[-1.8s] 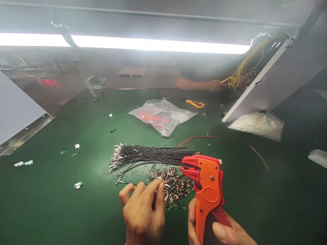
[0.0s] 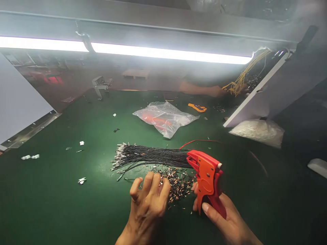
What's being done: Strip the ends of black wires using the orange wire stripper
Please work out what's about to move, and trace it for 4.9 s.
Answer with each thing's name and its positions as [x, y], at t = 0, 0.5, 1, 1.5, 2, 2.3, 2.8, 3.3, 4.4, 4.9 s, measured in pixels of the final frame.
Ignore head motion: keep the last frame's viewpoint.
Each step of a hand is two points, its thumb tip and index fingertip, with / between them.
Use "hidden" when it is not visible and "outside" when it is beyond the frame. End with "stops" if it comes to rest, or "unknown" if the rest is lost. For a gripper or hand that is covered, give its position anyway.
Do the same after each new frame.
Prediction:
orange wire stripper: [207, 181] [222, 180] [211, 179] [213, 183] [205, 187] [212, 182] [223, 200] [227, 190] [200, 203] [198, 203]
single black wire: [131, 180] [148, 203] [104, 194] [97, 181] [150, 186] [128, 201] [133, 211] [139, 223] outside outside
left hand: [159, 183]/[167, 181] [188, 204]/[189, 201] [152, 175]/[158, 182] [152, 172]/[153, 190] [178, 195]/[176, 216] [159, 187]/[157, 211] [180, 204]/[182, 220] [162, 196]/[163, 210] [174, 207]/[172, 240] [174, 210]/[174, 244]
right hand: [204, 200]/[196, 199] [217, 208]/[205, 197] [210, 207]/[196, 200] [218, 224]/[195, 207] [218, 234]/[197, 230] [225, 238]/[195, 211] [204, 229]/[177, 197] [212, 232]/[191, 193] outside/[176, 221] [198, 242]/[186, 240]

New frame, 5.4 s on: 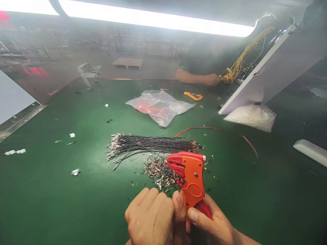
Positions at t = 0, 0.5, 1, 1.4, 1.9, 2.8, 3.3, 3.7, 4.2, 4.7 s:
orange wire stripper: [193, 184] [193, 183] [192, 179] [206, 166] [207, 167] [201, 175] [203, 175] [202, 164] [202, 165] [202, 179]
single black wire: [170, 230] [172, 228] [167, 221] [123, 199] [139, 180] [138, 175] [140, 176] [145, 183] [160, 180] [133, 156]
left hand: [170, 193]/[169, 223] [171, 192]/[170, 221] [173, 190]/[169, 216] [161, 177]/[165, 209] [184, 184]/[191, 214] [182, 184]/[185, 209] [186, 183]/[187, 209] [187, 186]/[192, 209] [190, 188]/[189, 197] [155, 161]/[153, 166]
right hand: [190, 210]/[185, 216] [192, 206]/[188, 215] [197, 198]/[189, 212] [207, 187]/[190, 185] [196, 193]/[189, 184] [188, 197]/[185, 187] [194, 201]/[186, 191] [195, 193]/[189, 183] [194, 193]/[189, 183] [215, 244]/[189, 208]

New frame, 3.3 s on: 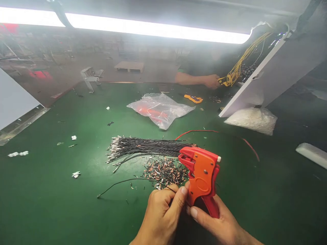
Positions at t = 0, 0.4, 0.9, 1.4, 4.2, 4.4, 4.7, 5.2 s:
orange wire stripper: [202, 179] [201, 168] [201, 169] [201, 183] [200, 204] [203, 191] [209, 167] [212, 166]
single black wire: [139, 179] [144, 187] [159, 184] [132, 159] [134, 153] [134, 152] [153, 176] [149, 176]
left hand: [185, 187]/[186, 213] [186, 190]/[191, 213] [188, 191]/[188, 201] [154, 165]/[152, 169] [155, 167]/[146, 185] [155, 165]/[145, 182] [183, 183]/[174, 198] [195, 194]/[194, 200]
right hand: [193, 206]/[185, 195] [194, 197]/[188, 187] [193, 198]/[188, 187] outside/[188, 212] outside/[174, 218] unknown

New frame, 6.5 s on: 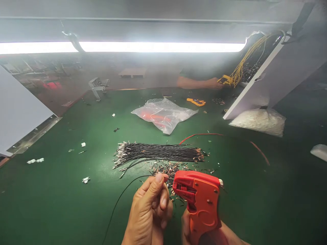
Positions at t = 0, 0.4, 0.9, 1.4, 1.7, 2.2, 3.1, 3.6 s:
orange wire stripper: [205, 208] [204, 207] [204, 205] [207, 210] [204, 197] [222, 167] [216, 170] [229, 159]
single black wire: [123, 193] [119, 191] [115, 189] [115, 186] [112, 189] [116, 194] [162, 237] [154, 221]
left hand: [166, 171]/[168, 180] [167, 172]/[165, 186] [167, 175]/[163, 193] [166, 177]/[162, 195] [161, 173]/[158, 190] [178, 185]/[174, 201] [196, 216]/[208, 211] [188, 207]/[195, 211]

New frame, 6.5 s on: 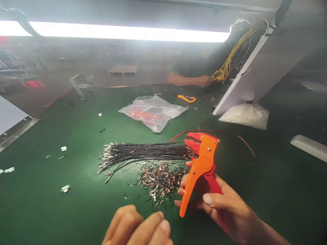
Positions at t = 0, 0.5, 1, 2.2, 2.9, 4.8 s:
orange wire stripper: [205, 160] [200, 194] [191, 200] [187, 192] [186, 187] [192, 202]
single black wire: hidden hidden outside outside outside [103, 214]
right hand: [204, 199]/[194, 170] outside/[178, 213] outside/[171, 224] [190, 231]/[178, 234] [186, 213]/[191, 234] outside/[180, 242]

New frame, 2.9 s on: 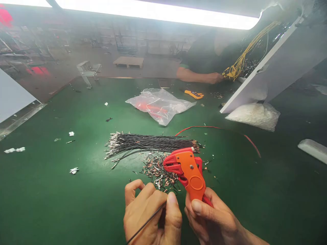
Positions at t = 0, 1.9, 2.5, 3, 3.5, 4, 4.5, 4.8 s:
orange wire stripper: [193, 177] [199, 190] [203, 197] [204, 192] [201, 186] [196, 183] [215, 161] [211, 165]
single black wire: [141, 229] [117, 191] [114, 196] [112, 201] [116, 191] [99, 180] [128, 187] [136, 190]
left hand: [165, 197]/[172, 219] [152, 178]/[161, 184] [151, 183]/[161, 190] [152, 182]/[162, 190] [157, 178]/[167, 192] [146, 159]/[152, 177] [181, 176]/[178, 193] [189, 183]/[186, 198]
right hand: [192, 200]/[195, 219] [210, 241]/[186, 224] [213, 244]/[194, 227] [213, 241]/[202, 229] [217, 236]/[191, 230] [217, 228]/[184, 218] [202, 187]/[197, 176] [195, 188]/[193, 181]

